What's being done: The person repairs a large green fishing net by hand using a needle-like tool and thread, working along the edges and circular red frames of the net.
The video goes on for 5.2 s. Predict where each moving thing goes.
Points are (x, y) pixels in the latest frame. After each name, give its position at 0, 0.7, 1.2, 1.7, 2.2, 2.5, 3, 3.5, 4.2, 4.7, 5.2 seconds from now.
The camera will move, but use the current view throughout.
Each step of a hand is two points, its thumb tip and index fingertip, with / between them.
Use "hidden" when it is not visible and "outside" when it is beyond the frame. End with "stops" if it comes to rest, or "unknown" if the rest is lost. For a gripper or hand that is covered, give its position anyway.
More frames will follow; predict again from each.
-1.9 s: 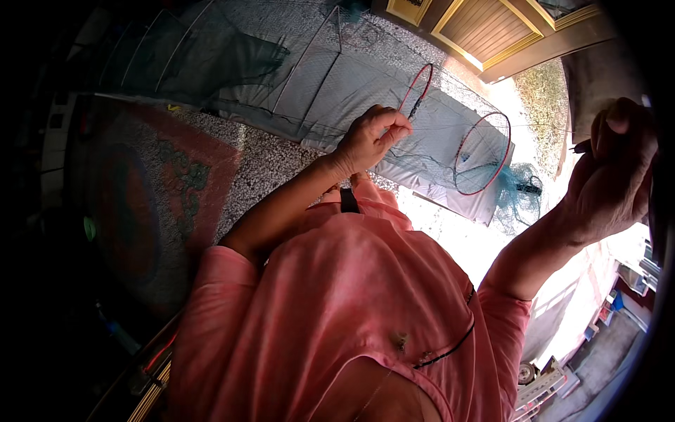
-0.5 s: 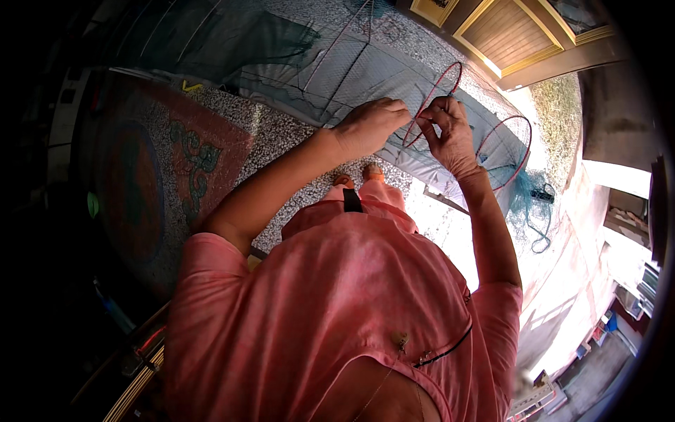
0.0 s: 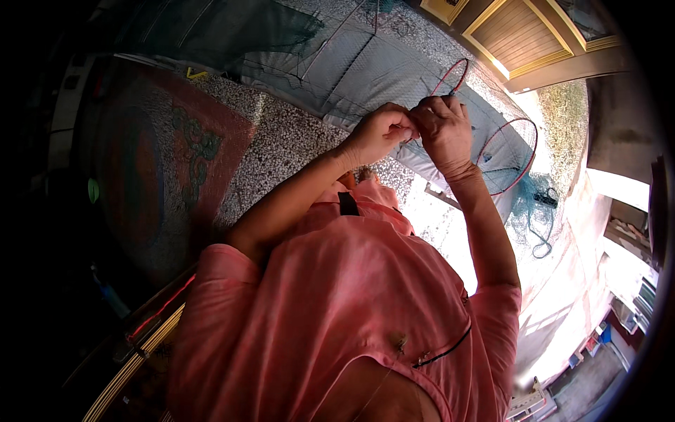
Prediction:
green fishing net with red hoops: (343, 63) (327, 54) (354, 65) (353, 72) (350, 70) (353, 69) (357, 63) (343, 59) (310, 48) (335, 29) (361, 35)
black needle tool with thread: (432, 114) (358, 96) (587, 184) (448, 131) (454, 127) (453, 118) (347, 132) (580, 224) (588, 167) (575, 115) (580, 120)
left hand: (409, 132)/(413, 133) (421, 130)/(421, 106) (439, 140)/(442, 126) (404, 152)/(409, 152) (408, 140)/(411, 136) (409, 146)/(409, 139) (403, 139)/(407, 125) (296, 105)/(303, 109) (304, 6)/(293, 15) (479, 64)/(474, 21) (466, 85)/(467, 85)
right hand: (419, 123)/(417, 114) (358, 97)/(364, 89) (652, 183)/(643, 200) (447, 134)/(444, 130) (425, 133)/(421, 127) (419, 134)/(415, 126) (349, 137)/(357, 129) (627, 244)/(616, 229) (633, 152)/(622, 150) (577, 126)/(576, 117) (575, 115)/(575, 116)

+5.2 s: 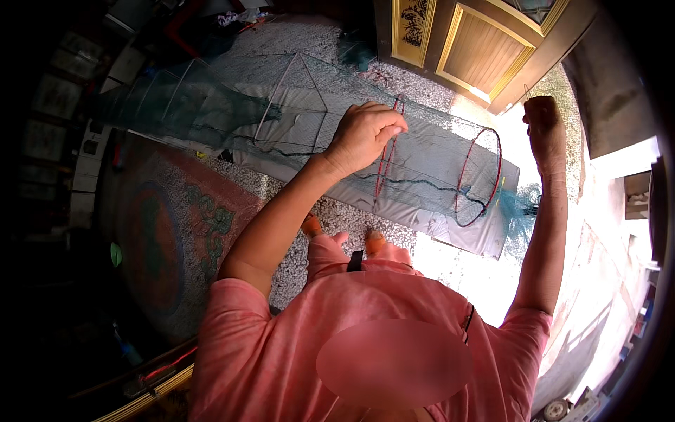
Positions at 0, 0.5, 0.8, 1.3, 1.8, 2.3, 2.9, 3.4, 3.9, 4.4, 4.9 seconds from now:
black needle tool with thread: (532, 108) (428, 112) (420, 111) (394, 107) (399, 110) (386, 111) (311, 30) (435, 59) (568, 145) (423, 133) (410, 131)
left hand: (398, 127)/(399, 127) (385, 126)/(386, 127) (384, 124)/(388, 125) (378, 130)/(380, 130) (382, 131)/(383, 131) (382, 138)/(383, 140) (385, 128)/(383, 113) (389, 130)/(381, 97) (389, 132)/(397, 126) (379, 148)/(382, 147) (380, 146)/(384, 147)
right hand: (525, 106)/(525, 107) (417, 113)/(416, 109) (409, 115)/(407, 111) (386, 114)/(382, 108) (387, 115)/(384, 108) (379, 114)/(378, 110) (301, 29)/(305, 36) unknown

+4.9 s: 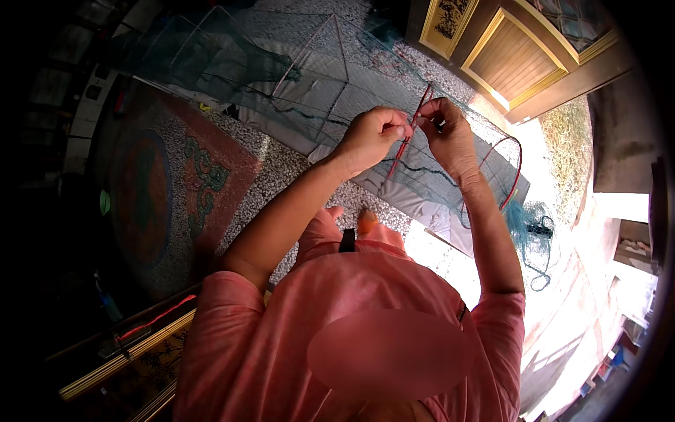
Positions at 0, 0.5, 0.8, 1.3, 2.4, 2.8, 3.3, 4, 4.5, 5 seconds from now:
black needle tool with thread: (438, 122) (425, 115) (426, 116) (426, 115) (365, 102) (474, 85) (453, 119) (438, 142) (434, 137) (412, 140)
left hand: (404, 131)/(407, 133) (397, 131)/(399, 133) (378, 112)/(383, 112) (383, 118)/(388, 119) (405, 135)/(409, 133) (415, 136)/(407, 97) (422, 138)/(437, 119) (385, 162)/(398, 158) (396, 158)/(400, 156) (385, 173)/(392, 168)
right hand: (422, 123)/(425, 114) (410, 110)/(408, 106) (410, 114)/(408, 108) (410, 112)/(409, 107) (344, 102)/(349, 97) (509, 34)/(474, 32) unknown

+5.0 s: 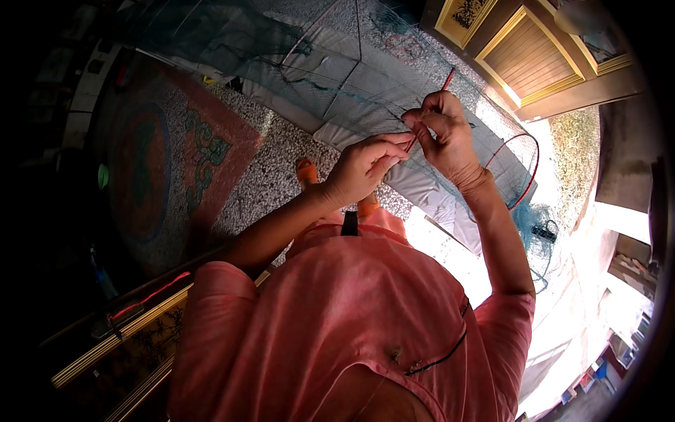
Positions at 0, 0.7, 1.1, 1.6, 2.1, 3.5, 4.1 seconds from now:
green fishing net with red hoops: (327, 61) (326, 61) (325, 60) (325, 58) (327, 59) (284, 21) (297, 47)
black needle tool with thread: (427, 127) (439, 122) (432, 115) (306, 152) (564, 198) (631, 215) (568, 91)
left hand: (395, 159)/(403, 154) (407, 153)/(409, 153) (414, 159)/(414, 158) (419, 138)/(416, 127) (423, 139)/(424, 100) (273, 79)/(275, 99) (292, 80)/(268, 87)
right hand: (416, 129)/(411, 119) (416, 136)/(416, 124) (408, 136)/(403, 122) (322, 139)/(326, 121) unknown

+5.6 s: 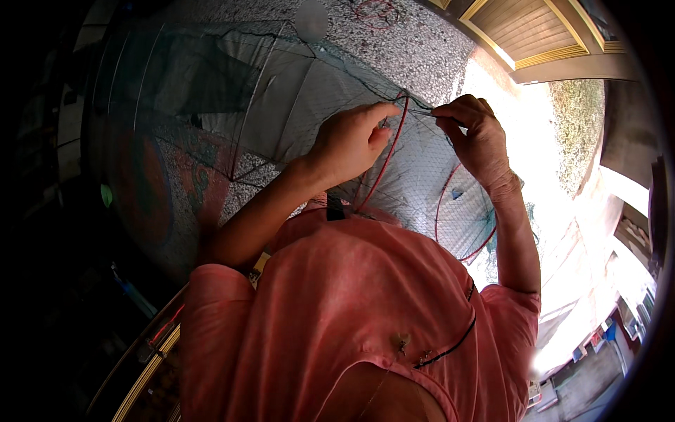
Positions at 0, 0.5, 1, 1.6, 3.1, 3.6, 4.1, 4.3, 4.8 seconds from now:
green fishing net with red hoops: (285, 105) (281, 106) (277, 100) (275, 110) (279, 116) (272, 126) (275, 117) (274, 113) (267, 118)
black needle tool with thread: (443, 117) (414, 102) (401, 112) (393, 112) hidden (447, 148) (430, 131) (410, 116) (403, 122)
left hand: (385, 130)/(394, 112) (389, 137)/(394, 114) (359, 119)/(362, 112) (381, 135)/(376, 124) (399, 145)/(403, 146) (381, 157)/(389, 157) (377, 141)/(386, 138) (379, 145)/(388, 138) (351, 155)/(362, 153)
right hand: (445, 121)/(440, 113) (403, 104)/(404, 97) (393, 115)/(387, 113) (375, 117)/(377, 108) unknown

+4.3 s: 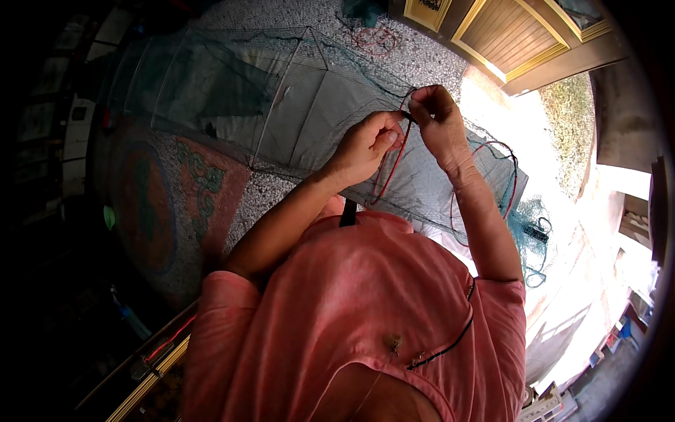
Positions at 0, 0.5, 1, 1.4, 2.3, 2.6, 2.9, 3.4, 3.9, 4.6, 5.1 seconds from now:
black needle tool with thread: (420, 105) (414, 110) (410, 111) (390, 102) (425, 123) (438, 132) (450, 141) (436, 141) (412, 137) (402, 144) (334, 135)
left hand: (395, 132)/(401, 126) (371, 134)/(382, 132) (382, 126)/(386, 127) (386, 135)/(391, 126) (410, 134)/(419, 99) (407, 140)/(420, 135) (388, 170)/(401, 168) (390, 156)/(395, 157) (376, 160)/(380, 159) (386, 160)/(390, 161) (396, 157)/(390, 133)
right hand: (412, 105)/(415, 102) (402, 113)/(399, 108) (396, 115)/(398, 111) (374, 103)/(379, 96) unknown

